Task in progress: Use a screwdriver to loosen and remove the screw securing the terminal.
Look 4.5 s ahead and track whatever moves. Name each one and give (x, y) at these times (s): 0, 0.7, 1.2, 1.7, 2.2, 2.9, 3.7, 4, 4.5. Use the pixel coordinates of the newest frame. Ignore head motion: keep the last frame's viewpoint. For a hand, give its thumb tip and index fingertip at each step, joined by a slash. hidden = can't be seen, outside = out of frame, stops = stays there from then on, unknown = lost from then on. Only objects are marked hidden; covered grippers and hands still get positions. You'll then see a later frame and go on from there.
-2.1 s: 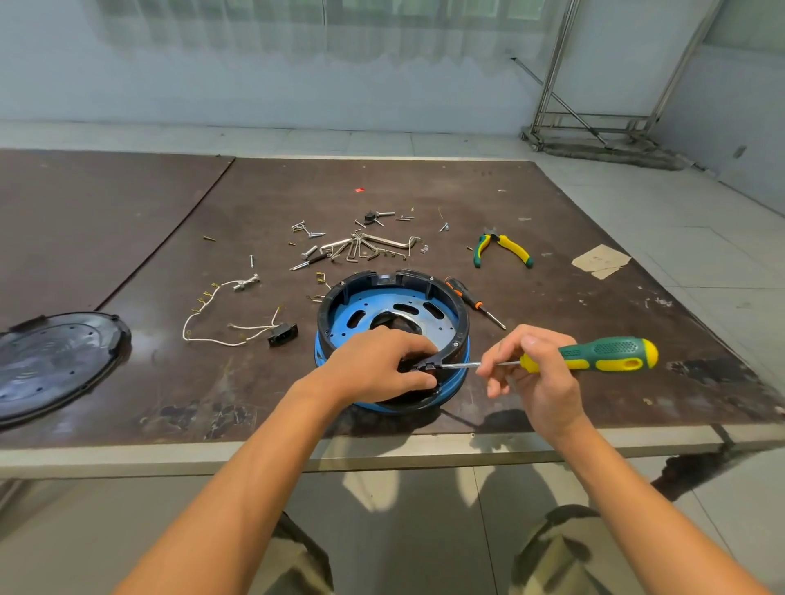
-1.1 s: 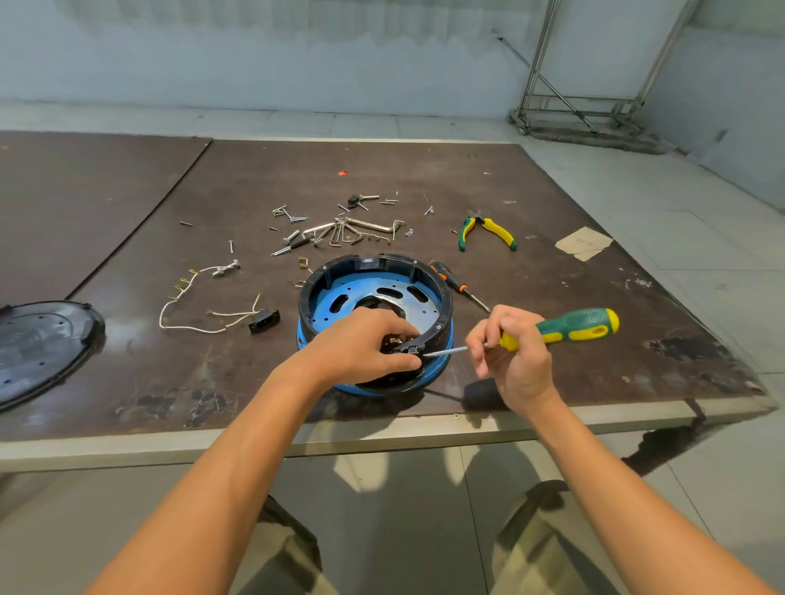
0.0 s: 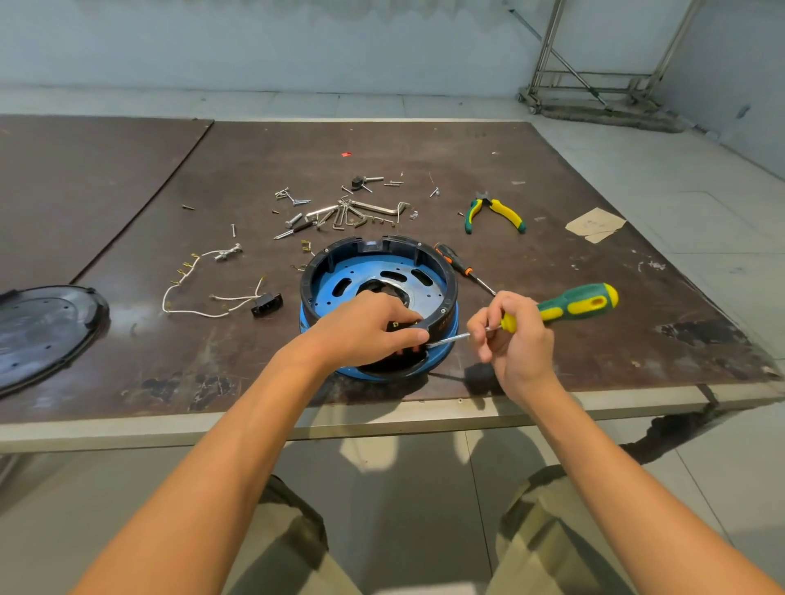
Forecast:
green and yellow screwdriver: (542, 313) (545, 315) (531, 310) (512, 298) (535, 313) (544, 313) (511, 296) (535, 302) (508, 270)
left hand: (425, 330)/(425, 336) (427, 329)/(423, 338) (426, 319)/(422, 329) (425, 317)/(418, 330) (427, 318)/(413, 333) (435, 340)/(405, 335) stops
right hand: (495, 304)/(494, 327) (505, 304)/(503, 323) (497, 302)/(501, 320) (483, 292)/(488, 306) (501, 300)/(502, 320) (505, 295)/(500, 320) (482, 290)/(485, 302) (491, 287)/(490, 313) (473, 272)/(472, 292)

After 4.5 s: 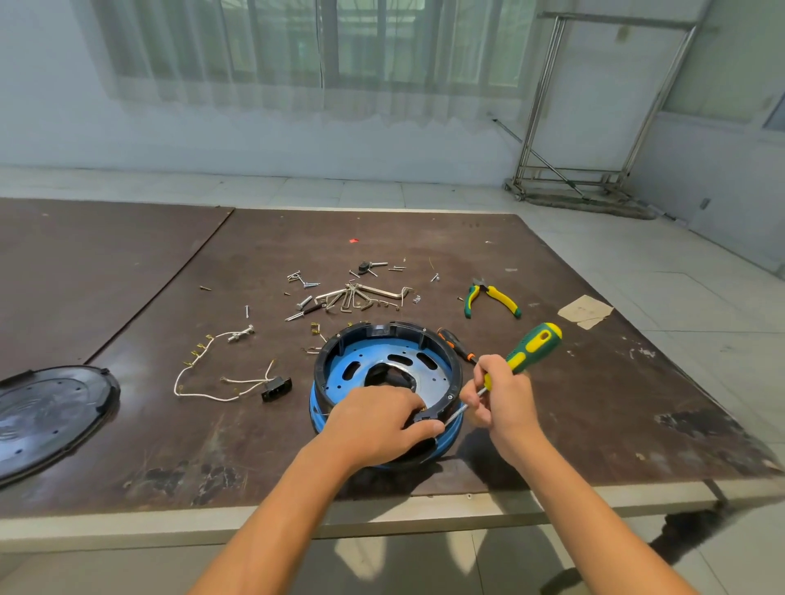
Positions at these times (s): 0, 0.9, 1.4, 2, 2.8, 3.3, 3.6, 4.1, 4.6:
green and yellow screwdriver: (510, 363) (498, 358) (524, 347) (440, 392) (439, 384) (437, 385) (433, 383) (436, 384) (440, 385)
round blue and black housing: (386, 390) (396, 356) (387, 342) stops
black rocker switch with red button: (425, 437) (425, 437) (425, 437) (422, 367) (424, 366) stops
left hand: (445, 421)/(411, 420) (446, 381)/(416, 379) (421, 341)/(418, 350) (407, 360)/(410, 353) (411, 367)/(412, 351) (409, 359)/(412, 348) stops
right hand: (477, 363)/(478, 384) (476, 344)/(477, 360) (502, 318)/(491, 347) (415, 382)/(427, 376) (419, 377)/(435, 382) stops

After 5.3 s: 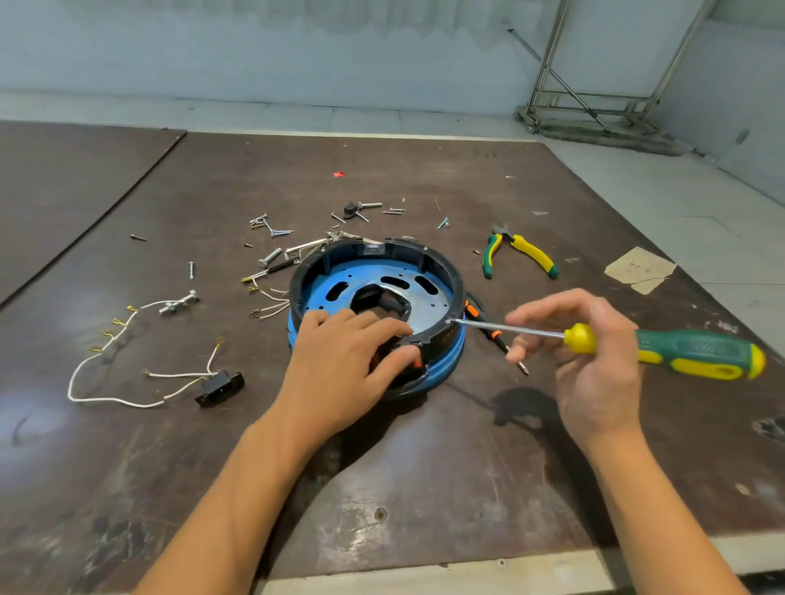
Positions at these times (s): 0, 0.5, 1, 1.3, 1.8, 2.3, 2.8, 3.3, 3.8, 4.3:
green and yellow screwdriver: (626, 345) (575, 337) (539, 322) (560, 324) (560, 322) (451, 372) (433, 373) (556, 330) (554, 331) (552, 322)
black rocker switch with red button: (426, 353) (415, 349) (415, 349) (415, 349) (415, 349) (415, 344) (420, 346) (470, 375) stops
left hand: (416, 340)/(412, 328) (414, 342)/(411, 326) (413, 345)/(414, 324) (416, 348)/(413, 324) (421, 352)/(409, 332) (417, 351)/(407, 326) (402, 350)/(405, 309) (397, 339)/(403, 312) stops
right hand: (586, 299)/(528, 319) (533, 300)/(490, 332) (507, 299)/(488, 329) (520, 292)/(488, 334) (539, 282)/(504, 321) (410, 348)/(431, 358) (411, 355)/(433, 362) (517, 288)/(507, 316) (516, 296)/(494, 338) (512, 293)/(501, 329)

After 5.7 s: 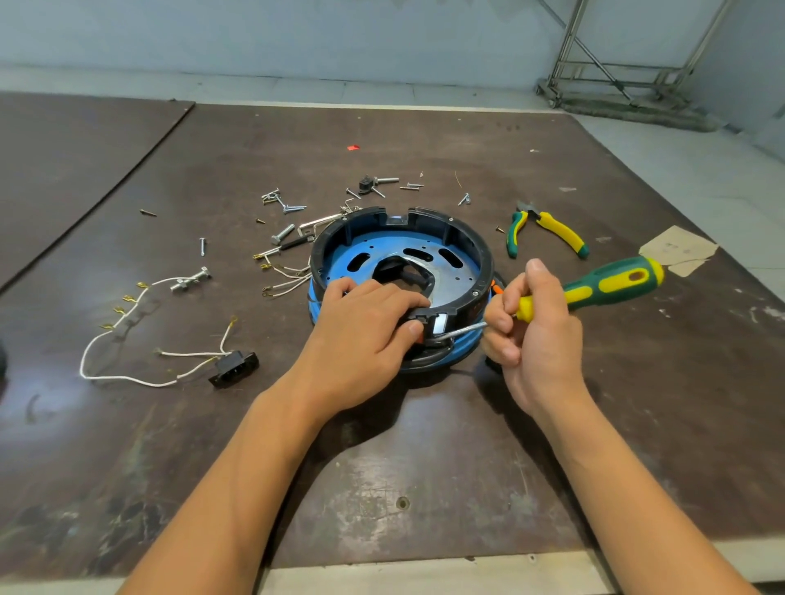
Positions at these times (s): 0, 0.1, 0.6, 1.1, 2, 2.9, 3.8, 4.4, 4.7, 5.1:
green and yellow screwdriver: (562, 298) (551, 304) (569, 302) (512, 353) (464, 356) (648, 323) (585, 311) (568, 327) (558, 302) (557, 321)
black rocker switch with red button: (419, 330) (419, 330) (419, 330) (426, 328) (436, 325) (524, 372) (524, 372) hidden hidden hidden
left hand: (419, 314)/(430, 301) (419, 314)/(430, 301) (423, 317)/(428, 312) (431, 323)/(428, 311) (417, 337)/(428, 279) (420, 325)/(424, 292) (411, 326)/(426, 293) (413, 331)/(425, 291) (407, 306)/(425, 297) (404, 306)/(423, 299)
right hand: (525, 261)/(510, 307) (515, 272)/(507, 306) (530, 262)/(523, 307) (465, 310)/(468, 333) (431, 327)/(457, 352) (623, 267)/(547, 289) (543, 275)/(507, 313) (527, 283)/(491, 327) (525, 270)/(497, 315) (520, 281)/(486, 325)

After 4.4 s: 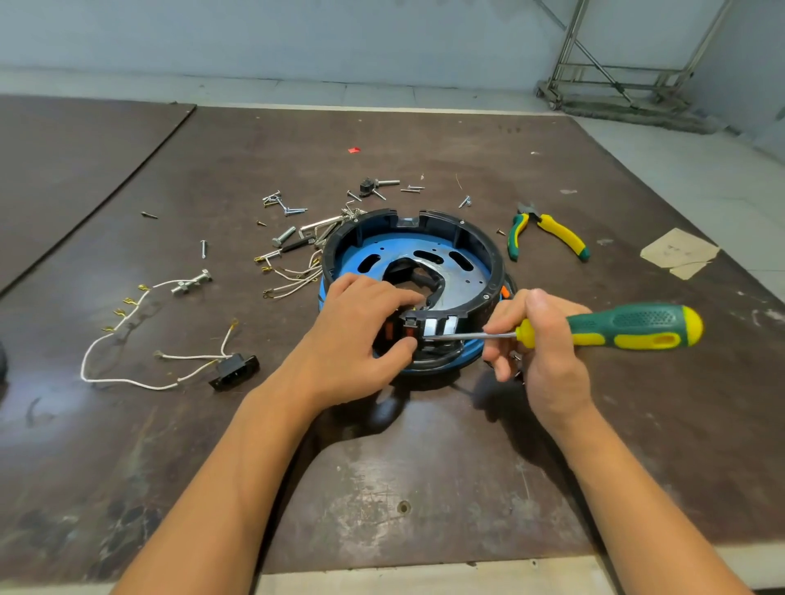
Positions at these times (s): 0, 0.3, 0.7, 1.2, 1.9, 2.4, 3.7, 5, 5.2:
green and yellow screwdriver: (570, 331) (560, 305) (559, 325) (544, 306) (556, 304) (557, 304) (552, 301) (617, 308) (499, 365)
left hand: (414, 334)/(426, 294) (409, 309)/(426, 300) (405, 310)/(425, 302) (407, 306)/(426, 303) (401, 304)/(426, 303) (401, 304)/(425, 308) (400, 304)/(424, 310) (406, 309)/(417, 320) (410, 308)/(419, 318)
right hand: (529, 286)/(493, 331) (527, 273)/(498, 318) (522, 285)/(488, 328) (504, 277)/(482, 318) (520, 274)/(508, 308) (523, 269)/(500, 316) (517, 270)/(498, 315) (617, 257)/(554, 277) (433, 328)/(455, 343)

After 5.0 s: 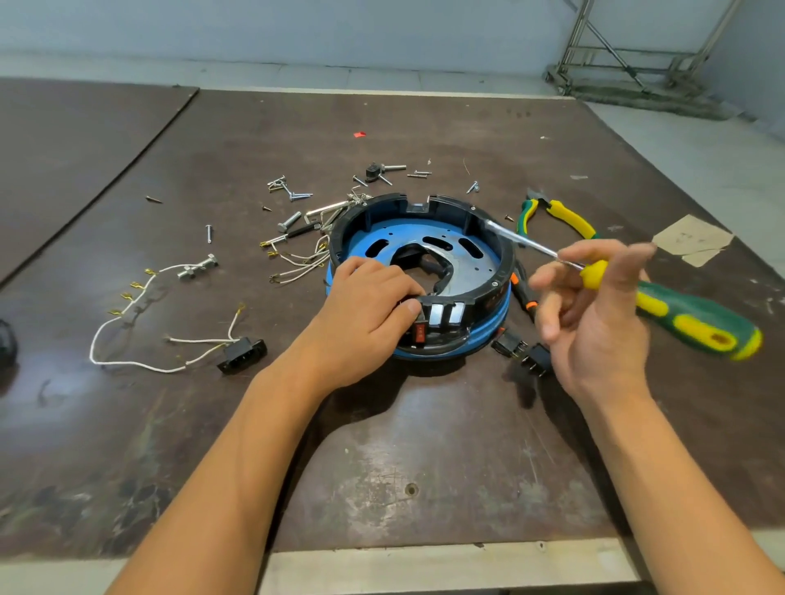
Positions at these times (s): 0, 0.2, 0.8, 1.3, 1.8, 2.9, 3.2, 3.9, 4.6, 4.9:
green and yellow screwdriver: (632, 292) (509, 350) (533, 329) (621, 306) (581, 317) (554, 297) (545, 289) (562, 290) (467, 349) (451, 343)
black rocker switch with red button: (421, 331) (421, 331) (489, 299) hidden hidden hidden hidden hidden (561, 324) (561, 324)
left hand: (415, 294)/(425, 305) (418, 292)/(426, 303) (402, 314)/(419, 269) (404, 298)/(414, 278) (402, 301)/(418, 281) (396, 289)/(419, 287) (395, 286)/(418, 289) (398, 290)/(420, 292) (431, 305)/(419, 295) (427, 294)/(422, 293)
right hand: (633, 239)/(568, 260) (442, 312)/(464, 327) (498, 304)/(508, 313) (588, 248)/(561, 258) (530, 279)/(499, 309) (506, 263)/(482, 303) (506, 264)/(483, 301) (526, 258)/(503, 296) (428, 327)/(443, 323) (418, 328)/(434, 321)

